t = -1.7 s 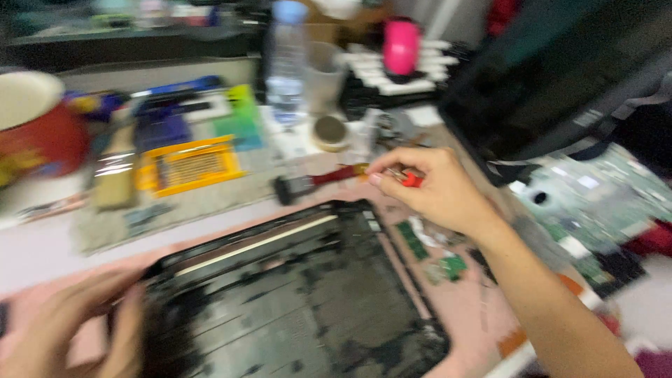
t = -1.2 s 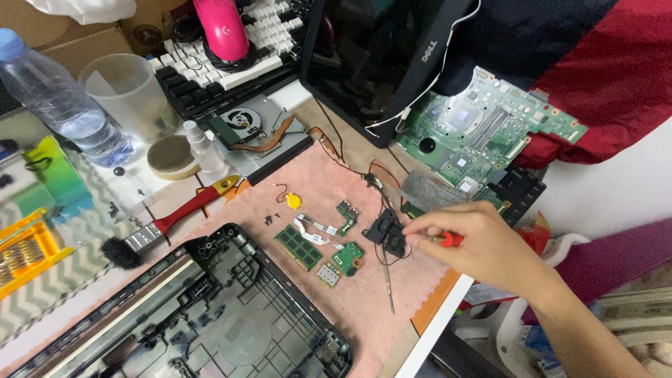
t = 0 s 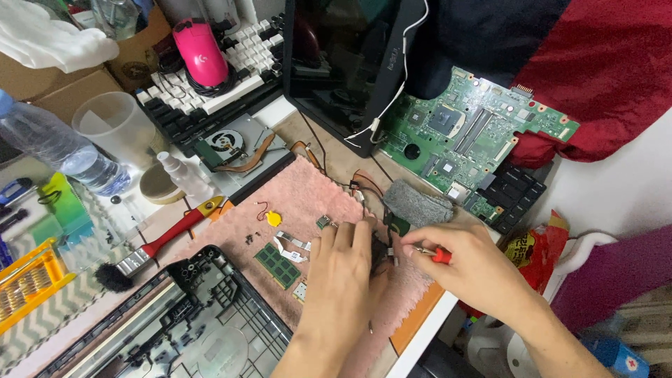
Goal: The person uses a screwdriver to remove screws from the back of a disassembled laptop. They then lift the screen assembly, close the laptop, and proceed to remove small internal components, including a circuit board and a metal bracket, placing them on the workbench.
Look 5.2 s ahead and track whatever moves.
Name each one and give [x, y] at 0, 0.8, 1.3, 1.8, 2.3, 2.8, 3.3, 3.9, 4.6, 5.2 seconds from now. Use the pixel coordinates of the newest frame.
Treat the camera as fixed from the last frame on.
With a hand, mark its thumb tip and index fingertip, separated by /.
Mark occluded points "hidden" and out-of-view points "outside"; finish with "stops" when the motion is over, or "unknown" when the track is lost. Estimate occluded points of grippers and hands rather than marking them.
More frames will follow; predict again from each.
red-handled screwdriver: [437, 254] [391, 228] [388, 220] [228, 241] outside outside outside outside outside [318, 258]
black laptop speakers with wire: [378, 253] [370, 256] [117, 354] outside outside outside outside outside outside outside
triangular metal bracket: hidden hidden [366, 233] [208, 268] outside outside stops
left hand: [381, 274]/[370, 223] [372, 272]/[363, 237] [62, 359]/[99, 321] outside outside outside outside outside outside outside
right hand: [409, 253]/[401, 246] [380, 231]/[366, 218] [377, 232]/[376, 209] [219, 248]/[200, 236] outside outside outside outside outside [292, 269]/[286, 260]

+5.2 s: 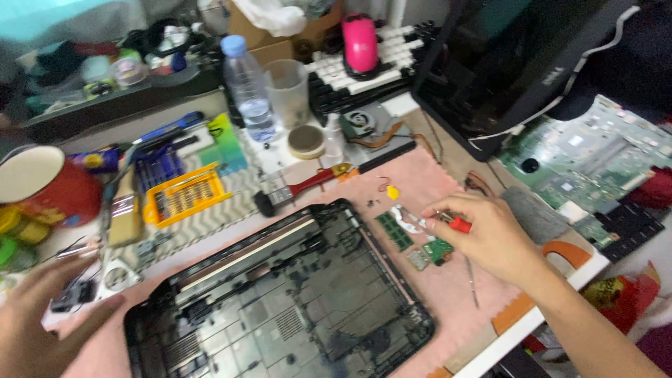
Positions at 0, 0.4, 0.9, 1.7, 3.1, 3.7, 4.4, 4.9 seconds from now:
red-handled screwdriver: [456, 223] [475, 245] [486, 253] [420, 234] [432, 282] [421, 279] [480, 270] [464, 304]
green RAM stick: [394, 231] [394, 231] [394, 231] [394, 232] [370, 281] [369, 272] [369, 277] [393, 306]
small wireless card with white label: [418, 259] [418, 259] [418, 259] hidden [392, 299] [378, 287] [379, 299] [397, 325]
small green USB port board: [438, 250] [438, 247] [453, 260] hidden hidden hidden [455, 274] [408, 295]
left hand: [117, 305]/[98, 258] [243, 289]/[241, 253] [307, 293]/[306, 268] [333, 341]/[338, 324] [368, 289]/[368, 268] [381, 300]/[368, 277] [378, 300]/[363, 281] [400, 325]/[397, 289]
right hand: [429, 226]/[421, 219] [452, 263]/[440, 250] [457, 279]/[449, 255] [396, 244]/[427, 245] [397, 298]/[379, 290] [386, 295]/[387, 278] [452, 285]/[456, 272] [433, 305]/[428, 296]

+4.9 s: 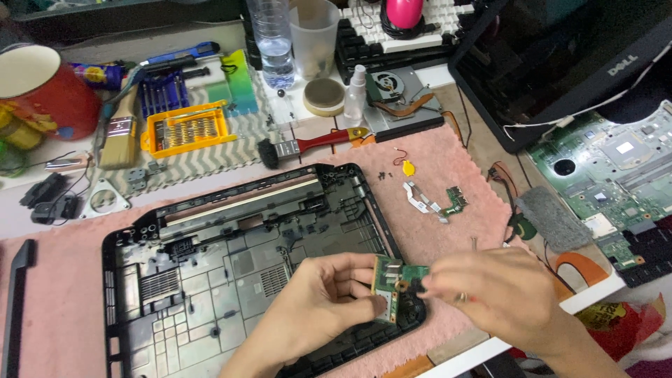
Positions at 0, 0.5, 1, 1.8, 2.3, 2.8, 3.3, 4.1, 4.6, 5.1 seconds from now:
red-handled screwdriver: [465, 298] [449, 304] [431, 268] [466, 232] [484, 214] [496, 201] [501, 211] [277, 155] [244, 143] [172, 210]
green RAM stick: [384, 286] [383, 302] [319, 283] [210, 161] [201, 158] stops
small wireless card with white label: [385, 306] [384, 317] [317, 299] [225, 203] [186, 162] stops
small green USB port board: [404, 277] [392, 277] [324, 256] [216, 156] stops
small dark green audio jack board: [455, 201] [455, 201] [455, 201] [455, 201] [451, 200] [452, 210] [455, 209] [259, 155] [242, 147] hidden
white ribbon cable: [418, 200] [418, 200] [418, 200] [418, 200] [418, 200] [418, 200] [425, 211] [125, 207] [94, 217] [118, 217]
left hand: [389, 306]/[392, 269] [387, 314]/[390, 276] [317, 269]/[322, 254] [199, 157]/[212, 147] [195, 148]/[200, 145] [364, 191]/[375, 183] [401, 202]/[402, 202] [139, 228]/[146, 219] [99, 234]/[113, 229] [118, 242]/[137, 235]
right hand: [430, 292]/[427, 282] [433, 307]/[410, 295] [411, 264]/[378, 264] [436, 289]/[409, 273] [454, 209]/[452, 193] [463, 211]/[456, 186] [477, 215]/[463, 201] [260, 165]/[246, 141] [226, 155]/[214, 137] [128, 229]/[138, 221]

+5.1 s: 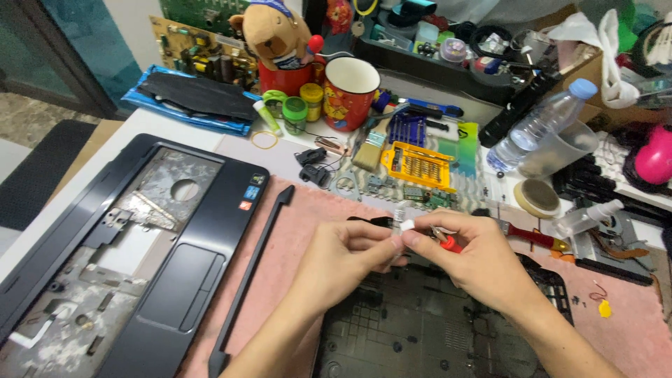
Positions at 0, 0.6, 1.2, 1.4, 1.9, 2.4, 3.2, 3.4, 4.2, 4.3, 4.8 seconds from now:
red-handled screwdriver: [448, 243] [410, 213] [367, 154] [377, 151] [638, 288] [610, 309] outside [628, 327] [631, 336] [633, 335] [639, 337]
white ribbon cable: [403, 223] [375, 211] [346, 159] [349, 160] hidden hidden hidden hidden hidden hidden hidden
left hand: [400, 243]/[401, 242] [378, 229]/[382, 220] [363, 208]/[355, 200] [368, 210]/[361, 203] [361, 216]/[365, 202] [450, 257]/[459, 253] [467, 267]/[476, 263] [466, 270]/[474, 264] [463, 273]/[471, 264] [460, 276]/[468, 266] [451, 274]/[459, 267]
right hand: [408, 237]/[405, 231] [378, 215]/[376, 215] [351, 167]/[352, 162] [356, 162]/[362, 157] [594, 277]/[599, 281] [578, 301]/[578, 293] [632, 319]/[626, 314] [601, 317]/[597, 309] [600, 328]/[604, 323] [599, 329]/[603, 322] [614, 329]/[614, 317]

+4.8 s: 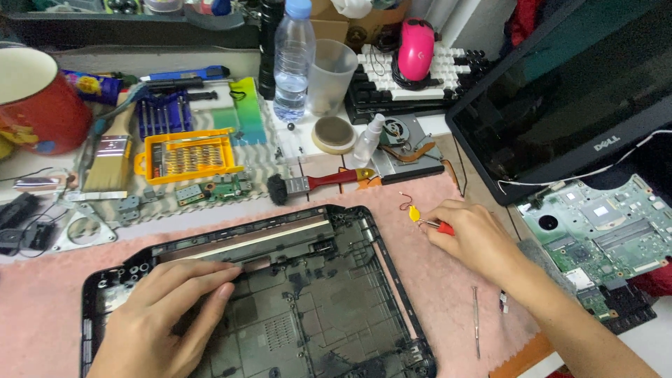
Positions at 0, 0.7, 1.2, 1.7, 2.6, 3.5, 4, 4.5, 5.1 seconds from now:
red-handled screwdriver: [442, 228] [447, 229] [439, 231] [457, 220] [462, 226] [406, 230] [416, 245] [418, 257] [428, 247]
left hand: [227, 291]/[237, 275] [228, 290]/[238, 274] [230, 292]/[240, 275] [231, 292]/[240, 275] [414, 223]/[419, 218] [350, 202]/[378, 208] [244, 130]/[266, 141] [264, 146]/[275, 150] [265, 144]/[284, 149]
right hand: [424, 231]/[423, 219] [425, 231]/[425, 223] [427, 235]/[425, 221] [436, 218]/[436, 215] [452, 228]/[444, 218] [385, 234]/[362, 213] [382, 248]/[374, 232] [387, 261]/[379, 242] [397, 254]/[390, 234]

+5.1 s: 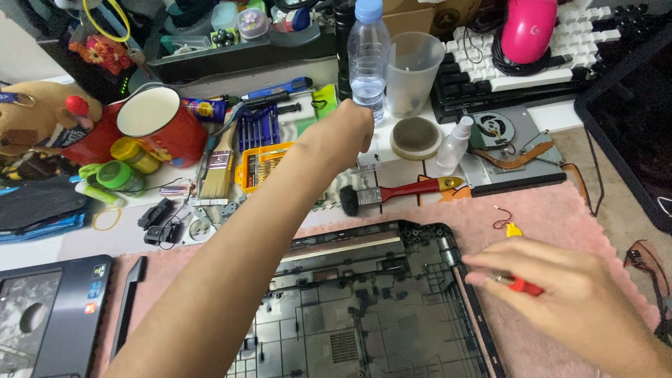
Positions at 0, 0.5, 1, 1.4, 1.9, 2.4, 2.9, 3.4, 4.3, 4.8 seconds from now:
red-handled screwdriver: [522, 286] [569, 229] [535, 243] [363, 147] [362, 129] [414, 189] [666, 360] outside outside [529, 221]
yellow coin cell battery with wire: [512, 230] [512, 230] [497, 230] [341, 147] [326, 145] stops
left hand: [343, 151]/[362, 155] [396, 203]/[397, 205] [317, 274]/[322, 264] [283, 301]/[288, 290] [281, 304]/[288, 292] [281, 304]/[290, 292] [293, 305]/[299, 293] [283, 289]/[291, 281] [291, 313]/[299, 300] [286, 327]/[289, 302]
right hand: [478, 288]/[470, 263] [530, 227]/[526, 210] [494, 243]/[498, 228] [344, 155]/[336, 145] [343, 139]/[337, 136] [396, 200]/[389, 181] [595, 350]/[618, 362] outside [665, 339]/outside [497, 220]/[512, 241]

